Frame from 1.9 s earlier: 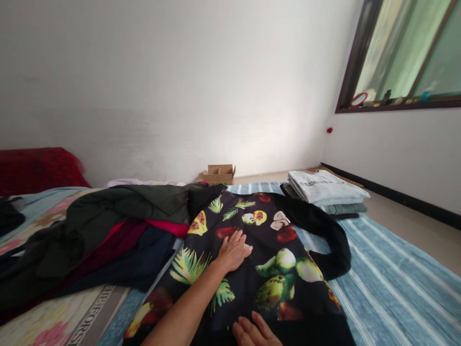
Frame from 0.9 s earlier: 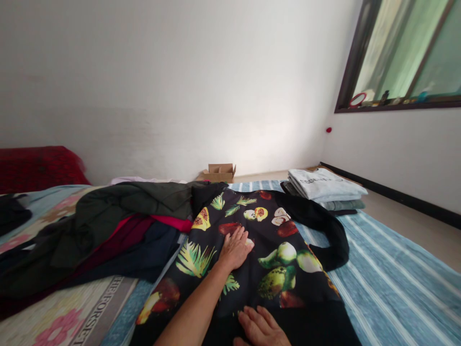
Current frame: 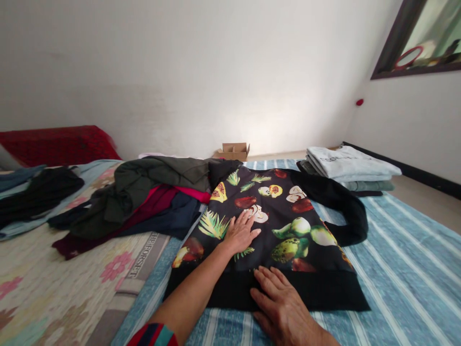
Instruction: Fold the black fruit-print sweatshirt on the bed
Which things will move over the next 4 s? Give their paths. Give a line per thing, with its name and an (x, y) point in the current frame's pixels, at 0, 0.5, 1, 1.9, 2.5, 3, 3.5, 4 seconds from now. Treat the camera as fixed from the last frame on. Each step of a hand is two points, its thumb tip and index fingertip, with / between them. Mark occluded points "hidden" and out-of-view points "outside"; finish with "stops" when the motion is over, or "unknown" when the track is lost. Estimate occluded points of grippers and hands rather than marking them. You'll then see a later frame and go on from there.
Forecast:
left hand: (258, 230)/(255, 216) (258, 229)/(255, 216) (253, 228)/(246, 215) (251, 228)/(245, 215) (242, 240)/(237, 225) (203, 215)/(204, 216) (202, 219)/(204, 220) (216, 202)/(212, 209)
right hand: (256, 316)/(249, 295) (267, 279)/(271, 250) (269, 276)/(278, 249) (275, 230)/(285, 216) (291, 239)/(298, 222) (294, 241)/(294, 230) (294, 240)/(294, 230) (293, 239)/(296, 225)

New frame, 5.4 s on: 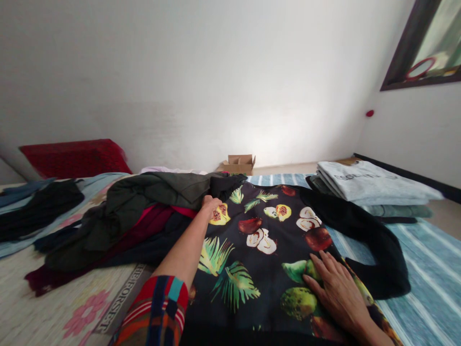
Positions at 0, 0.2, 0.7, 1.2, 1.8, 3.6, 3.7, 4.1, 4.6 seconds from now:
left hand: (224, 203)/(221, 204) (220, 206)/(217, 202) (219, 204)/(213, 200) (221, 219)/(214, 220) (213, 254)/(207, 254) (191, 295)/(183, 286) (187, 291)/(183, 283) (258, 267)/(258, 250) (262, 276)/(257, 254)
right hand: (306, 276)/(311, 256) (307, 275)/(311, 256) (311, 273)/(317, 256) (312, 274)/(318, 257) (313, 274)/(319, 257) outside outside (298, 283)/(297, 264) (308, 281)/(315, 256)

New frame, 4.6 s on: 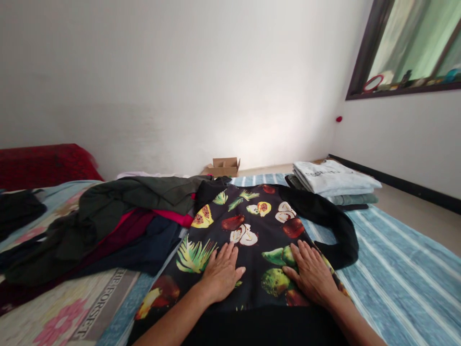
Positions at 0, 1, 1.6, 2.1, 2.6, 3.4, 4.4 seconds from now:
right hand: (284, 267)/(291, 245) (253, 223)/(258, 209) (265, 209)/(273, 202) stops

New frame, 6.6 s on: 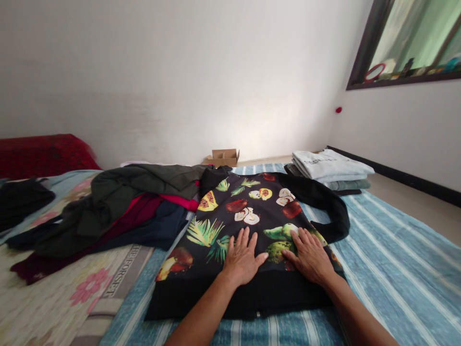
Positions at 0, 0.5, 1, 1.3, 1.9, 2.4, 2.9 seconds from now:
right hand: (283, 250)/(292, 232) (283, 255)/(292, 234) (284, 256)/(293, 233) (285, 254)/(294, 234) (266, 270)/(270, 247) (262, 288)/(270, 254) (260, 289)/(269, 254)

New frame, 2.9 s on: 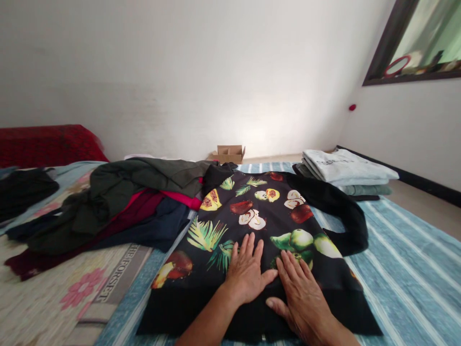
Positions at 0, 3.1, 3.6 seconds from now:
left hand: (276, 270)/(262, 242) (284, 205)/(273, 194) (282, 207)/(273, 194)
right hand: (266, 304)/(276, 263) (278, 252)/(277, 238) (264, 185)/(266, 185)

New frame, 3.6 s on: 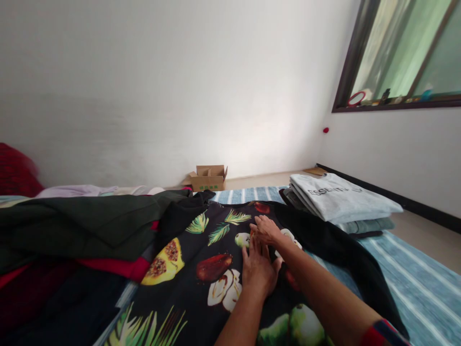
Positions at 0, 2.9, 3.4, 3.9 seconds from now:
black fruit-print sweatshirt: (232, 288) (233, 309) (233, 310) (239, 325)
left hand: (277, 258)/(263, 237) (285, 252)/(275, 236) unknown
right hand: (251, 225)/(254, 222) (333, 305)/(336, 296) outside outside/(332, 331)

